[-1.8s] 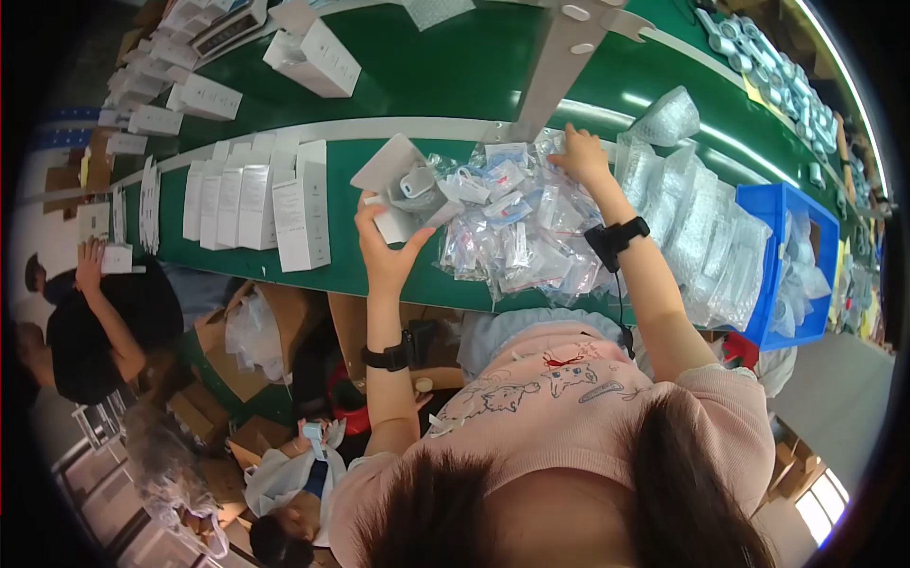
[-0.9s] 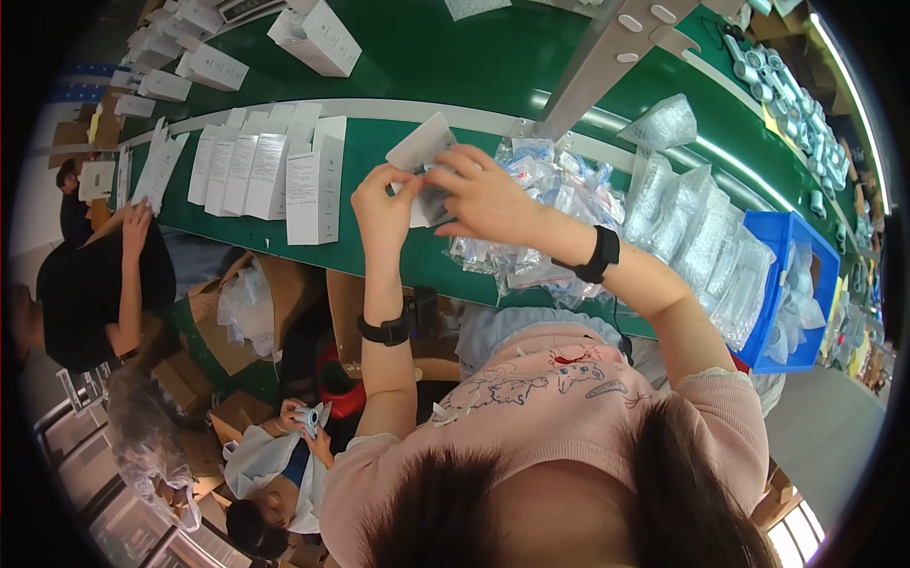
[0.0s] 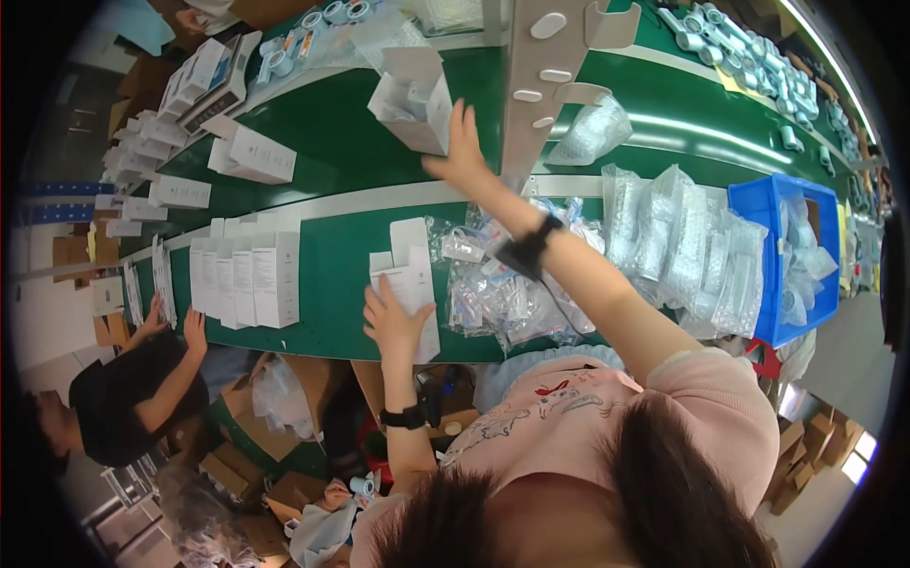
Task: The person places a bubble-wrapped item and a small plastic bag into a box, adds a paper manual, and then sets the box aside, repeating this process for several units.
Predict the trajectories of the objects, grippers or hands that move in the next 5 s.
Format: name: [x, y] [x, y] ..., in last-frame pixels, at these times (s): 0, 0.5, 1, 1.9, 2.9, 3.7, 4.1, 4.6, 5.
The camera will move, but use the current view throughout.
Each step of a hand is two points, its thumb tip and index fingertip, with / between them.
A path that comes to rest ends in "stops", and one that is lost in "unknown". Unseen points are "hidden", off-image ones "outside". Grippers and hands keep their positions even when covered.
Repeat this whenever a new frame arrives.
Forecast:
white product box: [414, 104] [231, 178] stops
white product box: [408, 291] [403, 312] [414, 296] [380, 290] [382, 296] [370, 302] [367, 303] [329, 159] [316, 159]
white product box: [276, 280] [276, 280] [276, 280] [276, 280] [276, 280] [276, 280] [276, 280] [266, 289] [365, 280]
bubble-wrapped handheld fan: [591, 133] [555, 138] [588, 150] [395, 285] hidden hidden hidden hidden hidden
small plastic accessory bag: hidden hidden hidden hidden [408, 295] [405, 292] [408, 282] [365, 144] hidden
left hand: [425, 313]/[378, 277] [393, 288]/[369, 265] [419, 296]/[380, 263] [432, 281]/[373, 302] [390, 289]/[379, 291] [392, 289]/[380, 291] [395, 286]/[387, 291] [287, 281]/[242, 270] [392, 306]/[346, 275]
right hand: [427, 157]/[457, 104] [547, 106]/[575, 101] [604, 108]/[598, 81] [466, 253]/[448, 241] [427, 274]/[425, 269] [422, 304]/[415, 298] [442, 311]/[414, 299] [358, 179]/[384, 114] [397, 223]/[400, 159]

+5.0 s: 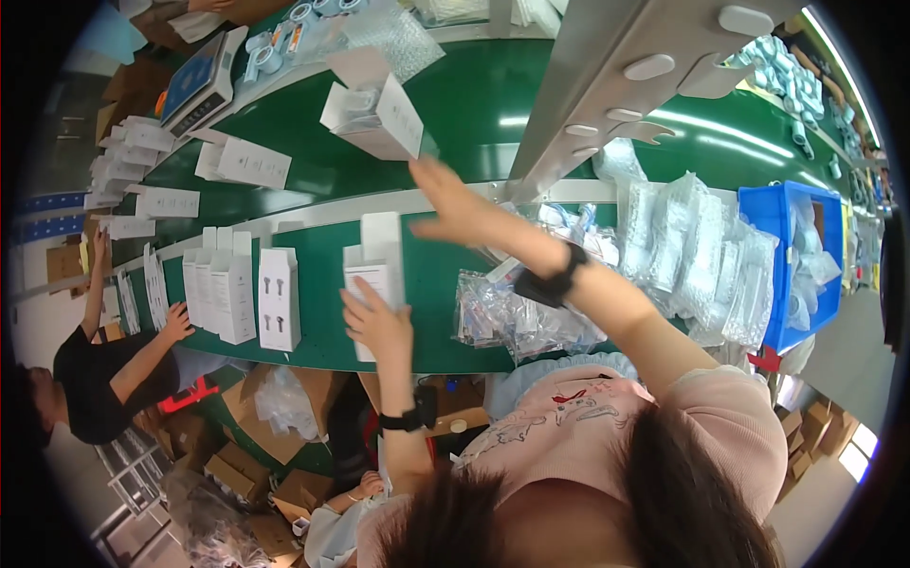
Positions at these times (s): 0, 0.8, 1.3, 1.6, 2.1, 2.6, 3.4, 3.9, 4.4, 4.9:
white product box: [374, 284] [403, 306] [488, 301] [456, 302] [447, 294] [444, 304] [393, 282] [391, 282] [387, 285] [362, 147]
white product box: [279, 295] [279, 295] [279, 295] [279, 295] [279, 295] [279, 295] [279, 295] [279, 295] [279, 295] [295, 307]
bubble-wrapped handheld fan: [619, 159] [624, 179] [600, 363] [550, 370] [500, 330] [498, 340] [403, 290] [398, 289] hidden hidden
small plastic accessory bag: hidden hidden hidden hidden hidden hidden [479, 220] [461, 268] [401, 274] [372, 139]
left hand: [402, 310]/[355, 280] [407, 319]/[356, 274] [528, 306]/[464, 297] [510, 298]/[445, 308] [483, 290]/[428, 299] [488, 295]/[423, 306] [424, 299]/[373, 296] [397, 292]/[382, 290] [388, 286]/[375, 288] [312, 286]/[267, 272]
right hand: [413, 229]/[415, 159] [612, 129]/[593, 97] [609, 209]/[631, 158] [493, 267]/[579, 247] [476, 241]/[527, 185] [462, 257]/[537, 198] [479, 213]/[463, 198] [479, 237]/[460, 223] [444, 299]/[410, 290] [373, 182]/[393, 101]

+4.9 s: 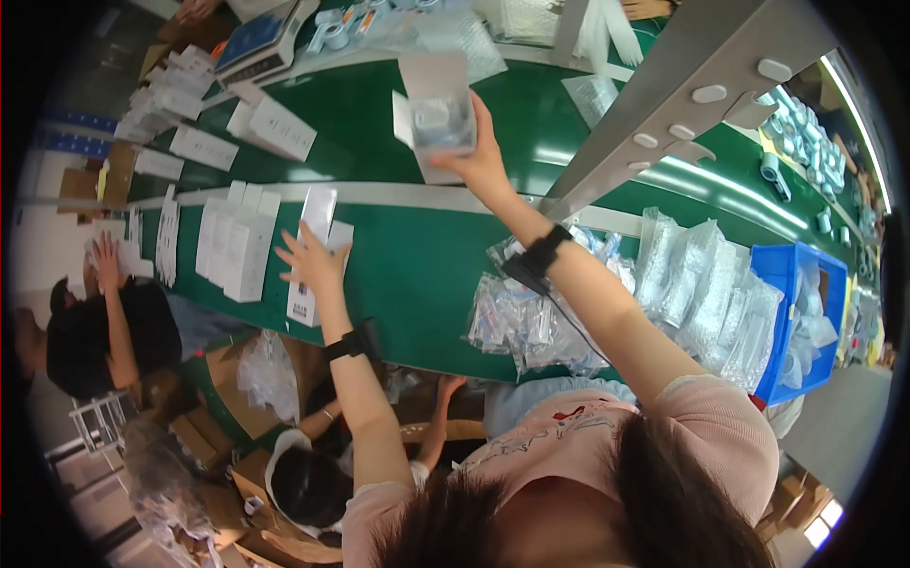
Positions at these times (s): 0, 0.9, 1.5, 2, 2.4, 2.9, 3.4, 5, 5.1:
white product box: [438, 121] [226, 140] stops
white product box: [317, 266] [398, 264] [492, 272] [520, 298] [425, 228] [419, 244] [402, 239] [342, 114] [342, 114]
white product box: [249, 251] [249, 251] [249, 251] [249, 251] [249, 251] [249, 251] [249, 251] [461, 275] [462, 276]
bubble-wrapped handheld fan: [591, 99] [574, 114] [673, 209] [543, 234] [437, 235] [426, 251] hidden hidden hidden
bubble-wrapped handheld fan: hidden hidden hidden [686, 190] [686, 190] [686, 190] [686, 190] [634, 177] [641, 185]
small plastic accessory bag: hidden hidden hidden hidden [523, 244] [495, 237] [421, 243] hidden hidden
left hand: [338, 250]/[299, 223] [426, 262]/[411, 216] [498, 299]/[454, 259] [554, 300]/[495, 285] [449, 262]/[398, 252] [421, 266]/[408, 258] [397, 261]/[390, 261] [462, 281]/[428, 226] [471, 286]/[441, 230]
right hand: [432, 161]/[468, 93] [564, 92]/[581, 66] [700, 175]/[688, 144] [550, 246]/[582, 209] [527, 234]/[514, 214] [497, 239]/[493, 207] [440, 291]/[424, 262] [648, 142]/[651, 139] [665, 156]/[656, 147]

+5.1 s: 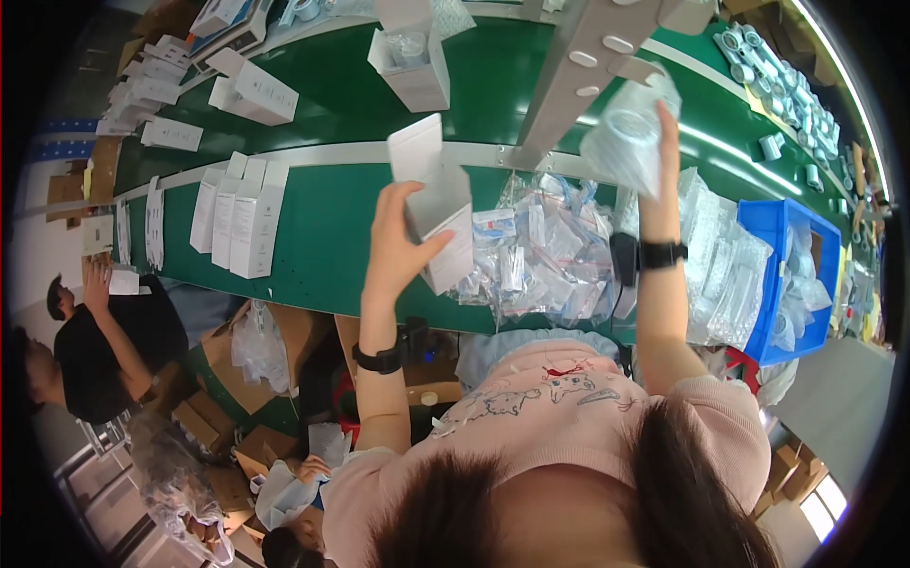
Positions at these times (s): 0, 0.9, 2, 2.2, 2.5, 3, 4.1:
white product box: [437, 217] [420, 163] [405, 174] [395, 168] [372, 65] [317, 56] [317, 56]
white product box: [253, 229] [253, 229] [253, 229] [253, 229] [253, 229] [304, 227] [461, 146]
white product box: [225, 222] [225, 222] [225, 222] [225, 222] [225, 222] [284, 223] [366, 248]
white product box: [203, 214] [203, 214] [203, 214] [203, 214] [203, 214] [256, 210] [329, 219]
white product box: hidden [197, 196] [197, 196] [197, 196] [197, 201] [241, 202] [296, 214]
bubble-wrapped handheld fan: [631, 133] [429, 167] hidden hidden hidden hidden hidden
bubble-wrapped handheld fan: hidden hidden [711, 133] [711, 133] hidden hidden [655, 121]
small plastic accessory bag: hidden hidden [438, 160] [448, 160] [455, 59] hidden hidden
left hand: [448, 229]/[417, 172] [456, 180]/[388, 181] [410, 183]/[400, 187] [397, 168]/[388, 165] [210, 176]/[189, 186] [244, 201]/[222, 207] [461, 205]/[419, 152]
right hand: [657, 104]/[649, 97] [492, 191]/[494, 164] [451, 199]/[440, 162] [452, 193]/[463, 134] [440, 110]/[462, 75] [450, 64]/[490, 37] [656, 88]/[687, 85]

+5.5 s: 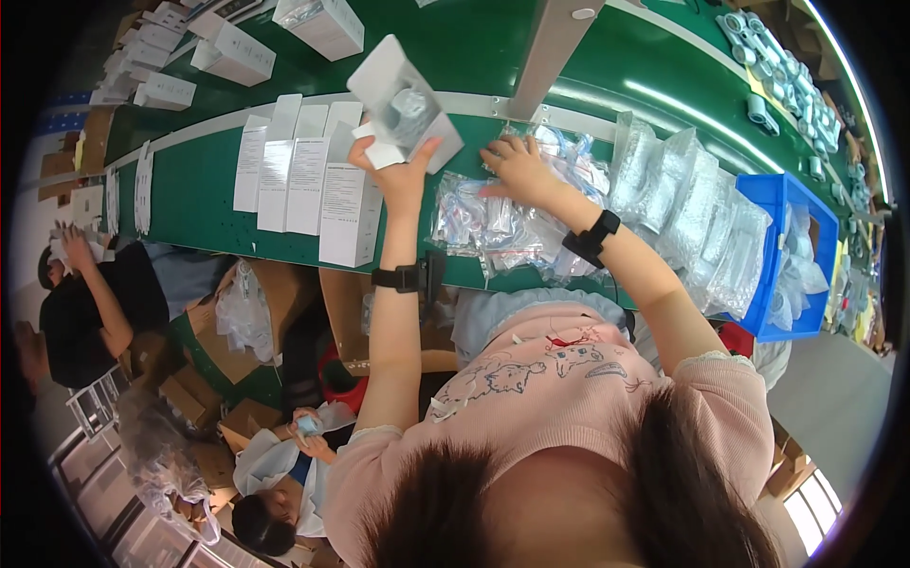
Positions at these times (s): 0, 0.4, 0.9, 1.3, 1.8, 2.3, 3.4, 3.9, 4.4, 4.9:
white product box: [402, 111] [424, 105] [429, 89] [431, 25] [255, 15] stops
white product box: [348, 207] [348, 207] [348, 207] [358, 189] [376, 208] [384, 192] [438, 102] [420, 120] [420, 124] [411, 115]
bubble-wrapped handheld fan: [409, 108] [443, 111] hidden hidden hidden hidden hidden hidden hidden hidden
bubble-wrapped handheld fan: hidden hidden [682, 79] [682, 79] [682, 79] [651, 91] [455, 100] [429, 111] hidden hidden
small plastic accessory bag: [500, 177] [509, 197] [432, 113] [434, 66] hidden hidden hidden hidden hidden hidden
small plastic accessory bag: hidden hidden hidden hidden hidden hidden [511, 147] [507, 151] [437, 102] [417, 129]
left hand: [439, 142]/[375, 136] [451, 142]/[430, 121] [412, 117]/[405, 121] [381, 191]/[343, 150] [367, 190]/[336, 164] [377, 184]/[352, 162] [466, 143]/[413, 123] [427, 151]/[409, 133] [404, 127]/[392, 127] [404, 125]/[394, 128]
right hand: [490, 183]/[489, 157] [516, 220]/[498, 192] [461, 159]/[434, 132] [428, 107]/[462, 31] [508, 155]/[505, 131] [643, 75]/[664, 62] [505, 150]/[501, 120] [522, 161]/[517, 152] [466, 79]/[453, 75] [429, 177]/[412, 161]

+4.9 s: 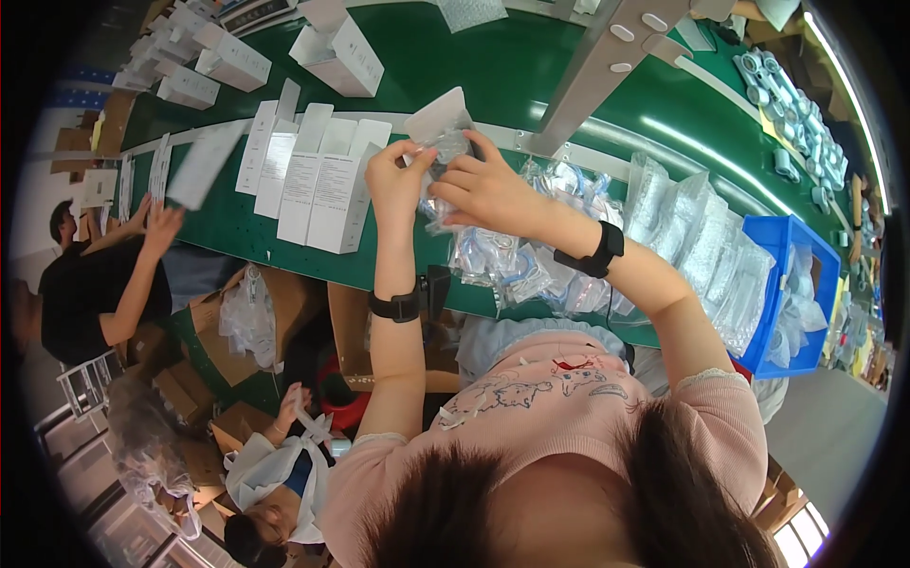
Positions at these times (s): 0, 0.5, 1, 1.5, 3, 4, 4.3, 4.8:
white product box: [441, 145] [438, 147] [446, 150] [440, 147] [407, 92] [388, 90] stops
bubble-wrapped handheld fan: hidden hidden [653, 87] [653, 87] [653, 87] [653, 87] [628, 68] [592, 43]
small plastic accessory bag: [446, 159] [445, 153] [455, 158] [450, 157] [411, 91] [388, 89] stops
right hand: [454, 207]/[440, 190] [444, 183]/[438, 162] [467, 195]/[473, 172] [461, 210]/[460, 175] [408, 140]/[434, 72] [430, 173]/[439, 123] [623, 126]/[616, 115] [592, 60]/[602, 51]

